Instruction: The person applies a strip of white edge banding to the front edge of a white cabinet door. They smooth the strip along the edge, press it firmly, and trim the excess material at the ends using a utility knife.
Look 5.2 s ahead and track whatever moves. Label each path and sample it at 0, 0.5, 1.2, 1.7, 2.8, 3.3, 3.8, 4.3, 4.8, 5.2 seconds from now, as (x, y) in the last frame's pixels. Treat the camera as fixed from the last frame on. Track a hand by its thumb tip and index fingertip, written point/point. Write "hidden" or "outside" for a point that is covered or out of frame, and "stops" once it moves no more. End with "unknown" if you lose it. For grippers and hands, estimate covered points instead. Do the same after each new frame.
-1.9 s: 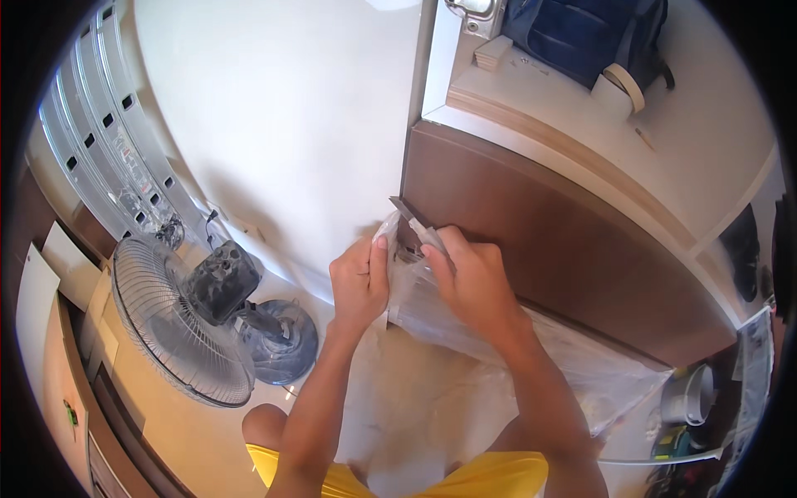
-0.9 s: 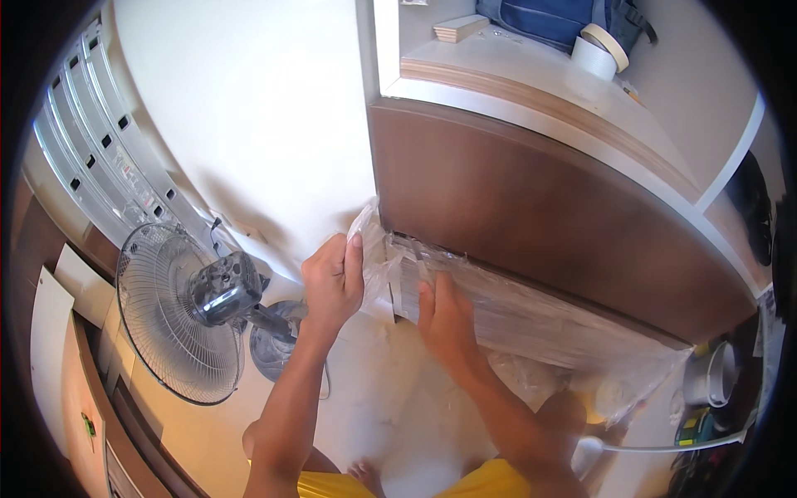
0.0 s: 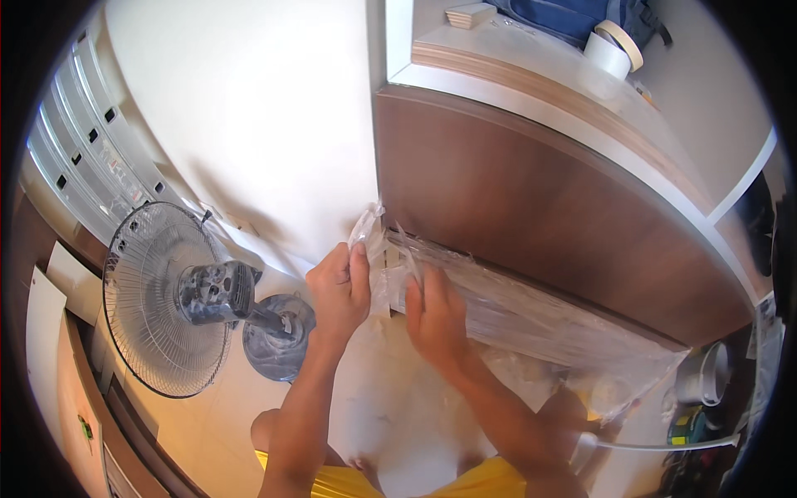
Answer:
utility knife: (412, 265) (403, 254) (584, 283) (584, 293) hidden hidden (669, 307) (561, 44) stops
piece of clear plastic film: (370, 237) (320, 288) (403, 259) hidden hidden hidden hidden hidden hidden hidden
wide drawer with brown front: (560, 212) (560, 212) (560, 212) (560, 212) (560, 212) (560, 212) (560, 212) (560, 212) (607, 294) (595, 293)
left hand: (359, 245)/(350, 274) (310, 294)/(316, 307) (418, 259)/(396, 261) (455, 308)/(453, 305) outside (463, 434)/(423, 415) unknown
right hand: (409, 282)/(416, 265) (403, 274)/(408, 255) (631, 286)/(655, 243) (653, 293)/(672, 229) unknown

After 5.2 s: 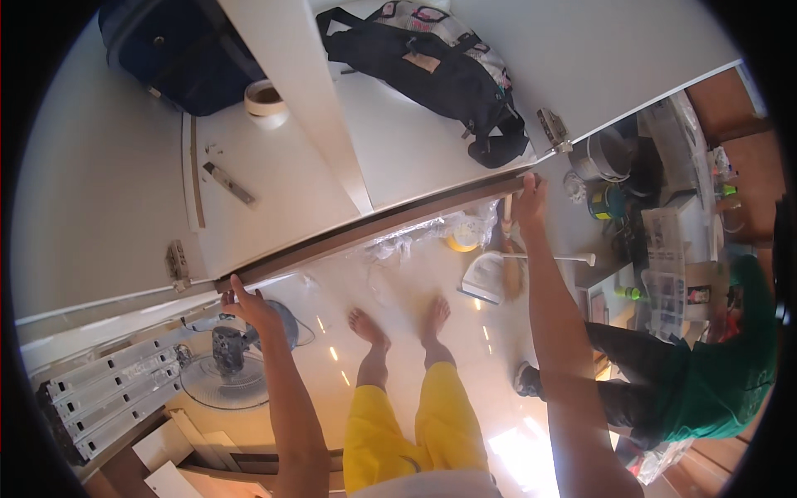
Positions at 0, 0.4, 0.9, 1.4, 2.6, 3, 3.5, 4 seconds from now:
utility knife: (230, 184) (230, 184) (230, 184) (230, 184) (465, 308) (498, 299) (484, 310) hidden
wide drawer with brown front: (377, 227) (395, 247) (407, 268) (391, 279) (409, 283) stops
left hand: (235, 277)/(228, 289) (241, 317)/(237, 323) (269, 374)/(254, 379) (276, 385)/(263, 386) (414, 345)/(408, 308) (374, 263)/(364, 219) (451, 243)/(459, 203) (491, 218)/(498, 177)
right hand: (531, 175)/(532, 178) (544, 216)/(545, 219) (556, 278)/(560, 271) (530, 175)/(531, 169) (451, 322)/(441, 320) (492, 312)/(479, 307) (486, 317)/(470, 312) (571, 224)/(567, 206)

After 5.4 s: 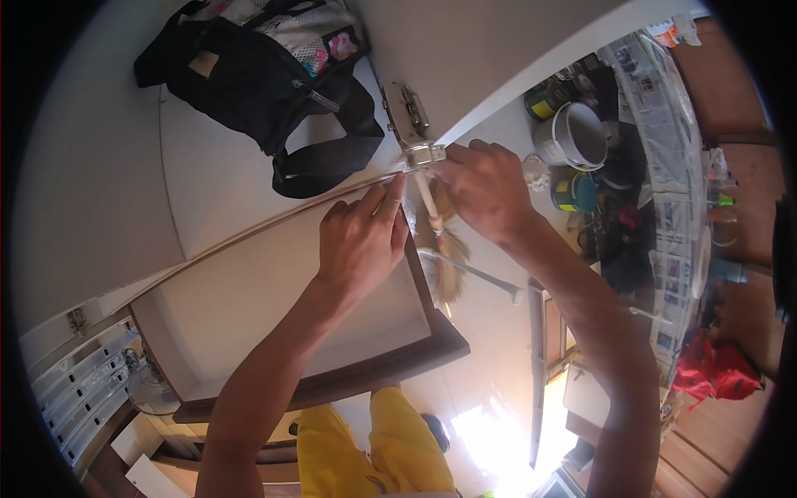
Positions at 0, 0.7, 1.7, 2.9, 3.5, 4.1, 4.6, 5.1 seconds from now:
utility knife: (436, 173) hidden (450, 289) (436, 259) (437, 257) (445, 258) (448, 267) (445, 276)
wide drawer with brown front: (286, 305) (286, 305) (271, 305) (257, 306) (262, 313) (256, 319) (253, 325) (252, 327)
left hand: (391, 215)/(402, 173) (342, 299)/(333, 267) (228, 371)/(229, 374) (189, 269)/(172, 270) (181, 254)/(179, 259) (185, 253)/(179, 252) (195, 252)/(163, 217) (205, 252)/(172, 208)
right hand: (453, 177)/(447, 173) (454, 192)/(455, 186) (420, 312)/(435, 313) (417, 300)/(431, 300) (418, 300)/(433, 300) (421, 298)/(435, 295) (419, 299)/(435, 300) (420, 301)/(435, 302)

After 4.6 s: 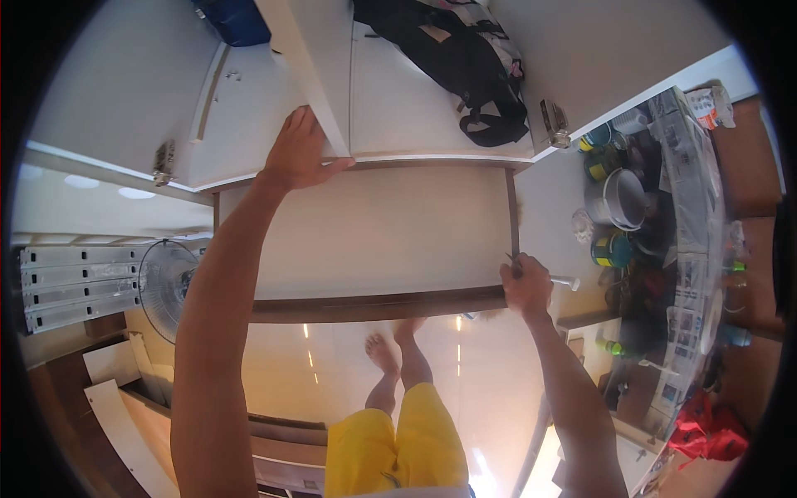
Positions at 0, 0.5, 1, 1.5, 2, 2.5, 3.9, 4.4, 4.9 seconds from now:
wide drawer with brown front: (370, 240) (377, 236) (370, 232) (372, 234) (370, 232) (370, 231) (405, 285) stops
left hand: (343, 160)/(326, 120) (355, 164)/(332, 121) (351, 167)/(336, 129) (347, 161)/(338, 119) (349, 161)/(339, 125) (342, 161)/(339, 122) (319, 163)/(296, 152) (482, 170)/(468, 140) (443, 164)/(433, 132)
right hand: (508, 266)/(517, 272) (507, 269)/(517, 274) (509, 270)/(520, 276) (510, 269)/(520, 276) (509, 270)/(519, 275) (510, 269)/(520, 276) (489, 263)/(495, 260) (469, 247)/(474, 233) (404, 296)/(405, 273)

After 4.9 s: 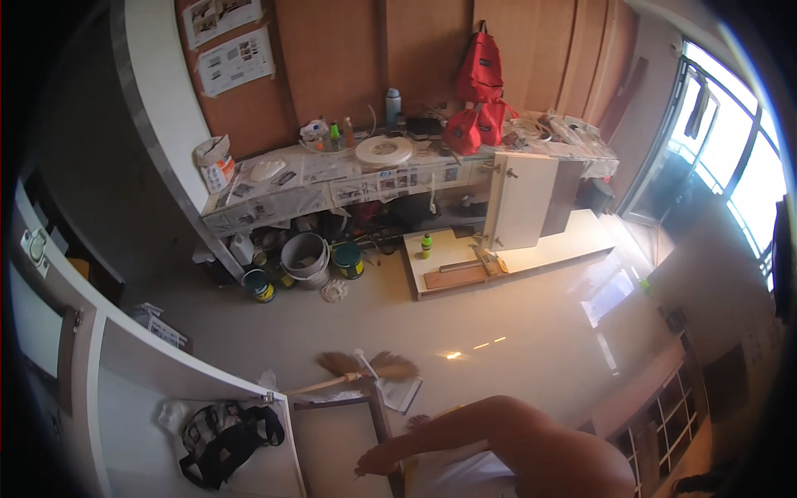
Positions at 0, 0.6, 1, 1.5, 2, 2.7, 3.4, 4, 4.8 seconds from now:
utility knife: hidden (477, 399) (548, 453) (537, 420) (553, 400) (518, 364) (531, 376) (423, 463) (398, 472)
left hand: (297, 451)/(279, 456) (298, 495)/outside outside outside (531, 481)/(517, 478) (719, 417)/(712, 400) unknown
right hand: (377, 471)/(364, 471) (478, 405)/(476, 403) (544, 462)/(547, 463) (537, 425)/(538, 429) (556, 405)/(556, 408) (520, 369)/(521, 370) (534, 382)/(535, 383) (426, 464)/(417, 465) (404, 469)/(402, 463)

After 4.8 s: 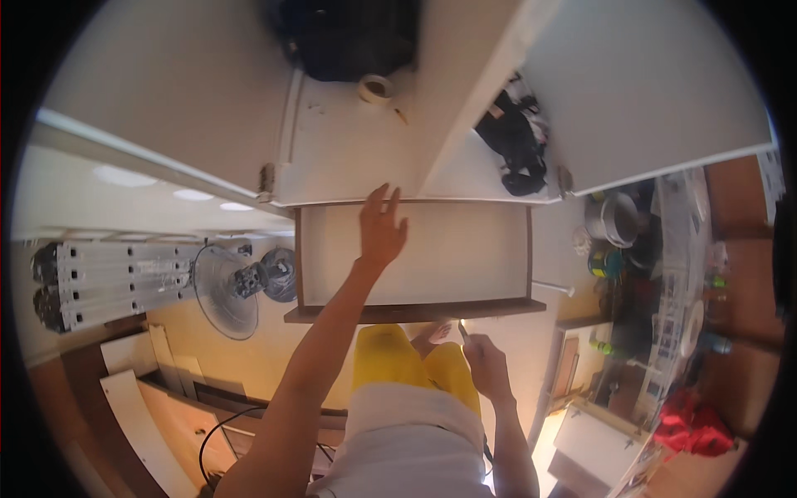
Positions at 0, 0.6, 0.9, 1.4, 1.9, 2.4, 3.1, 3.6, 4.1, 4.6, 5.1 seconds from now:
utility knife: (464, 334) (544, 361) (538, 366) (538, 370) (531, 370) (518, 380) (507, 396) (507, 378) (499, 429) (519, 443) (501, 440)
black patterned bag with straps: (513, 134) (513, 134) (513, 134) (513, 134) (513, 134) (513, 134) (513, 134) (513, 134) (497, 109) (476, 87) (468, 66)
left hand: (405, 220)/(401, 191) (320, 224)/(313, 191) (279, 211)/(280, 210) (285, 201)/(285, 200) (283, 200)/(286, 199) (271, 201)/(275, 197) (299, 209)/(297, 211) (444, 238)/(441, 242) (502, 126)/(498, 129) (447, 79)/(447, 82) (460, 40)/(450, 24)
right hand: (471, 346)/(473, 340) (543, 371)/(543, 368) (541, 375)/(541, 371) (538, 378)/(538, 375) (531, 378)/(530, 376) (518, 393)/(519, 390) (505, 404)/(508, 402) (498, 396)/(511, 386) (489, 437)/(500, 431) (507, 444)/(523, 437) (492, 449)/(501, 443)

